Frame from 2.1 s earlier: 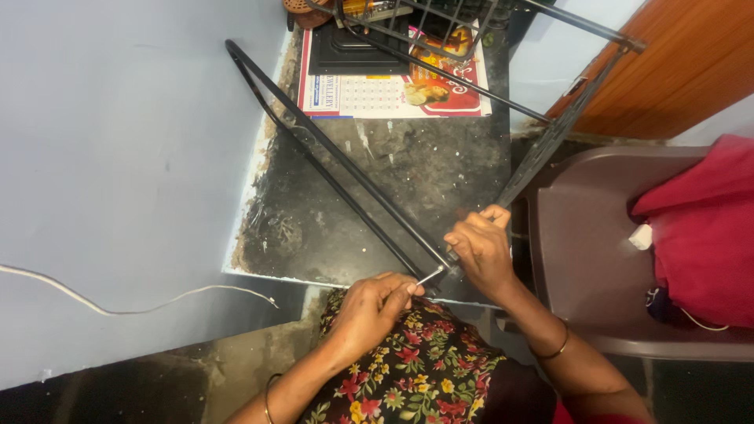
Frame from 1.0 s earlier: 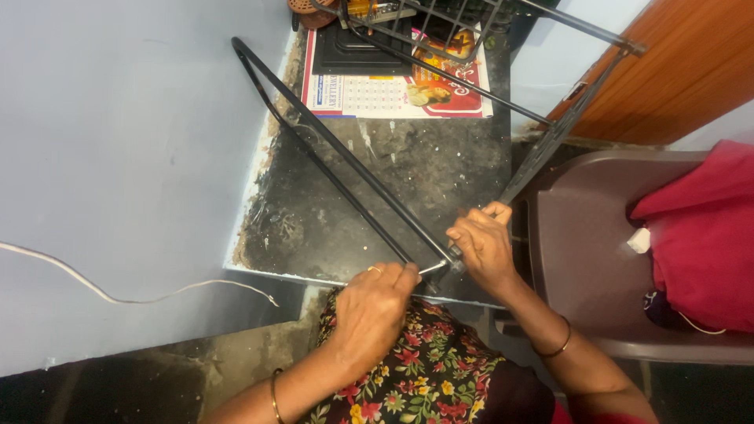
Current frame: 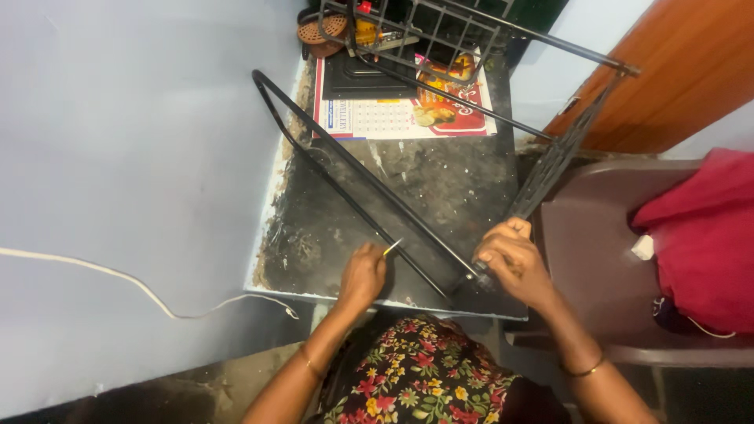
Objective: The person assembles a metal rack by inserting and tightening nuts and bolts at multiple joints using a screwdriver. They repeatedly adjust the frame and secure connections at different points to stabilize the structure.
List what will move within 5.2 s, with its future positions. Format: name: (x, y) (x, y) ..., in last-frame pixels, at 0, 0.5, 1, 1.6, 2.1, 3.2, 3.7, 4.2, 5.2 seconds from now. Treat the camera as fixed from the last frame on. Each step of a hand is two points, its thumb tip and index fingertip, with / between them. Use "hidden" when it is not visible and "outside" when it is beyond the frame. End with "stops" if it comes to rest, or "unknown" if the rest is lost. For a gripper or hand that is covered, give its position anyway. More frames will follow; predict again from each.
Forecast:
yellow-handled screwdriver: (388, 250) (373, 201) (374, 201) (383, 201) stops
left hand: (381, 258)/(386, 249) (398, 204)/(401, 200) (404, 213)/(407, 204) (460, 280)/(467, 267) (447, 290)/(461, 274) (450, 291)/(459, 279) (452, 291)/(457, 281) (453, 289)/(451, 285) (455, 287)/(449, 284)
right hand: (480, 253)/(481, 258) (479, 264)/(470, 258) (479, 266)/(476, 262) (479, 269)/(477, 263) (492, 270)/(481, 266) (487, 271)/(472, 262) (491, 271)/(482, 268) (490, 275)/(486, 265) (497, 273)/(486, 262)

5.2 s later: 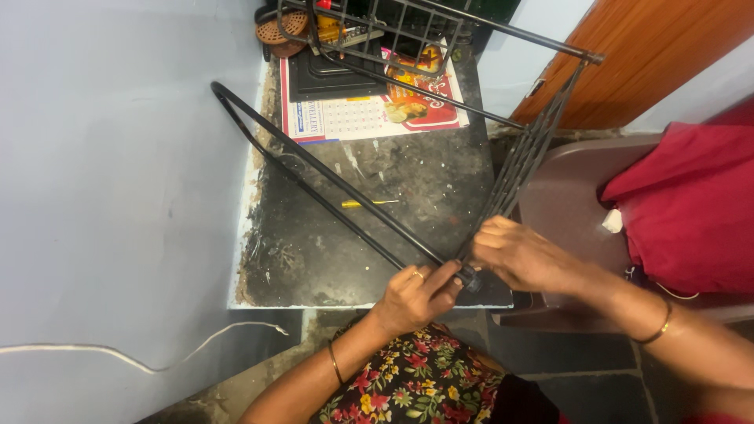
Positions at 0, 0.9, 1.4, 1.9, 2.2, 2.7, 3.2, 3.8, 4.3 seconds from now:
black metal rack: (522, 161) (521, 156) (524, 154) (524, 152) (527, 152) (536, 151) (543, 151) (514, 150) (518, 148)
left hand: (453, 288)/(448, 286) (425, 267)/(419, 264) (343, 336)/(341, 337) (315, 375)/(321, 363) (309, 378)/(315, 367) (296, 367)/(307, 356) (298, 330)/(314, 322) (346, 278)/(353, 277) (371, 204)/(373, 201)
right hand: (493, 269)/(482, 260) (477, 244)/(466, 237) (467, 252)/(460, 246) (465, 251)/(457, 245) (465, 251)/(456, 244) (463, 257)/(456, 248) (465, 255)/(458, 249) (453, 244)/(451, 237) (457, 240)/(452, 234)

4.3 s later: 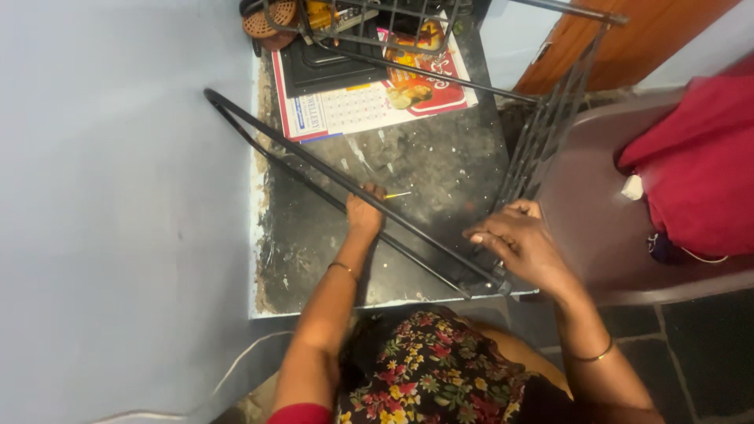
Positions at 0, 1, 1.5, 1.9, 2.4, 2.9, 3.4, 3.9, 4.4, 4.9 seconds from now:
yellow-handled screwdriver: (386, 197) (443, 300) (471, 304) (466, 305) (456, 318) (452, 334) stops
left hand: (377, 198)/(379, 195) (431, 309)/(438, 317) (461, 307)/(461, 327) (462, 304)/(465, 321) (460, 302)/(469, 317) (459, 299)/(472, 322) (458, 300)/(472, 322) (457, 301)/(470, 323) stops

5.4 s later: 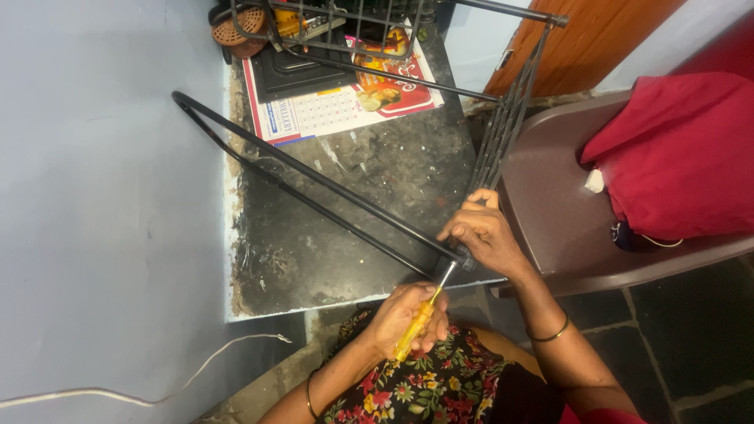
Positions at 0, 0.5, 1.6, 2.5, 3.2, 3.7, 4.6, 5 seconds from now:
yellow-handled screwdriver: (423, 316) (423, 315) (435, 287) (422, 320) (422, 319) (420, 318) (438, 282) (438, 281)
left hand: (430, 286)/(441, 309) (435, 285)/(441, 307) (436, 286)/(441, 306) (434, 285)/(442, 308) (432, 286)/(441, 311) (432, 285)/(439, 308) (437, 287)/(435, 310) (434, 291)/(423, 301)
right hand: (452, 228)/(442, 237) (463, 240)/(459, 242) (468, 245)/(460, 242) (466, 247)/(456, 243) stops

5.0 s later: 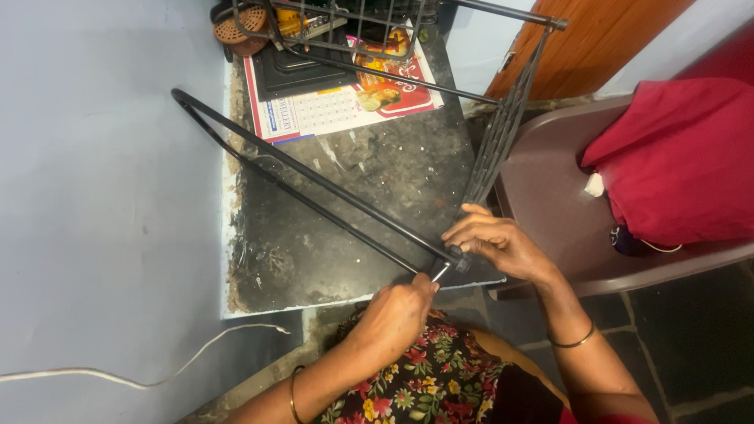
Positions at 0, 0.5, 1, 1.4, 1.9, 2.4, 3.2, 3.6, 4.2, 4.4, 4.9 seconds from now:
yellow-handled screwdriver: (435, 279) (416, 314) (437, 279) (442, 276) (430, 285) (430, 285) (428, 291) (429, 292) (419, 306) (418, 309) (427, 304)
left hand: (431, 289)/(420, 299) (431, 282)/(434, 306) (437, 283)/(433, 304) (438, 288)/(426, 292) (424, 290)/(432, 304) (425, 291)/(431, 308) (425, 292)/(434, 309) (425, 294)/(434, 310) (430, 299)/(434, 308) (428, 297)/(431, 298) (435, 295)/(445, 304)

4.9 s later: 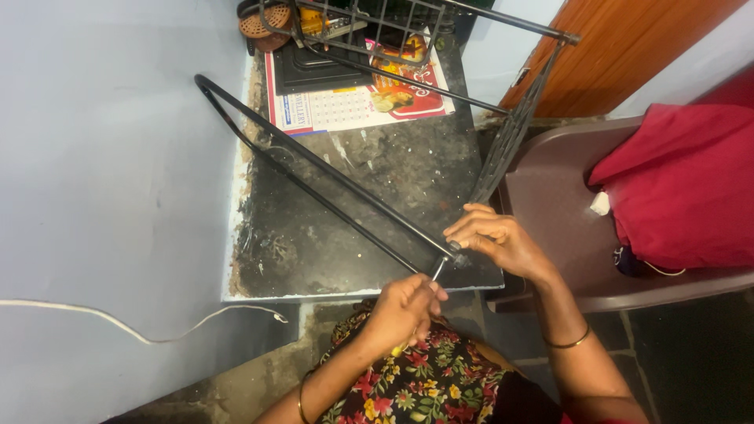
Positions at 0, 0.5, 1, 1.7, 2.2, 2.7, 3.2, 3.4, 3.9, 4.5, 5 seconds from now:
yellow-handled screwdriver: (424, 294) (424, 299) (436, 275) (435, 268) (324, 235) (317, 229) stops
black metal rack: (507, 146) (507, 145) (507, 146) (504, 149) (496, 142) (493, 142) (496, 141) (498, 142) (509, 142) (523, 138) (526, 138)
left hand: (432, 288)/(442, 298) (433, 278)/(438, 298) (435, 284)/(437, 295) (415, 290)/(420, 273) (334, 232)/(341, 225) (329, 230)/(334, 224) (396, 260)/(399, 255) (444, 272)/(445, 259) (441, 265)/(439, 260) (455, 265)/(447, 254) (446, 269)/(451, 260)
right hand: (462, 244)/(455, 243) (461, 245)/(455, 245) (461, 246)/(454, 247) (460, 246)/(453, 245) (460, 239)/(454, 234) (463, 240)/(461, 235) (476, 245)/(444, 238) (475, 244)/(462, 240) (473, 242)/(459, 239) (468, 246)/(463, 241) (471, 247)/(470, 241)

